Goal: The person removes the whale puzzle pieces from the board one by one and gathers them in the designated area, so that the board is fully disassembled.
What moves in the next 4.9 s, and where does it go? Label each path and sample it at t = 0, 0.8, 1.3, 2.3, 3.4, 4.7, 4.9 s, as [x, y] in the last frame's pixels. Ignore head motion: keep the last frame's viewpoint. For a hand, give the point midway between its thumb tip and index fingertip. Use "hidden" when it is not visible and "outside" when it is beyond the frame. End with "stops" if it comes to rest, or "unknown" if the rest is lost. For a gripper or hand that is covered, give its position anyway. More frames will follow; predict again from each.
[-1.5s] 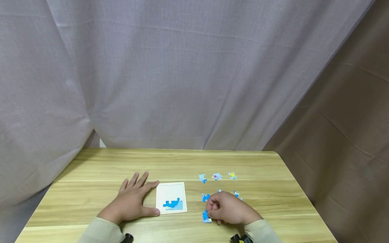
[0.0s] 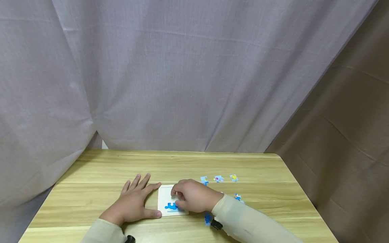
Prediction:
blue whale edge puzzle piece: [171, 207] [171, 207] [169, 206] [169, 207] [179, 205] [227, 211] [228, 214]
right hand: [181, 199] [177, 200] [178, 202] [180, 206] [186, 200] [236, 206] [237, 209]

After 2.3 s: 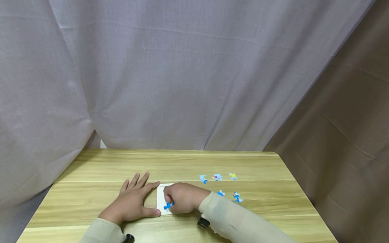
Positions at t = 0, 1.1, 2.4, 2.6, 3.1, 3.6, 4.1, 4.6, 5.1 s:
blue whale edge puzzle piece: [168, 206] [178, 204] [226, 209] [227, 213] [226, 215] stops
right hand: [180, 205] [185, 199] [234, 204] [235, 208] [234, 211] [234, 211] [231, 209] [214, 203] [190, 199]

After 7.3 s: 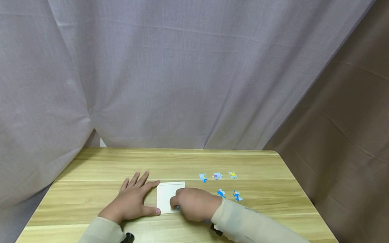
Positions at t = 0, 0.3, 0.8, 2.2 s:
pale blue corner puzzle piece: [177, 207] [182, 203] [209, 186] hidden
right hand: [186, 207] [189, 202] [214, 183] unknown

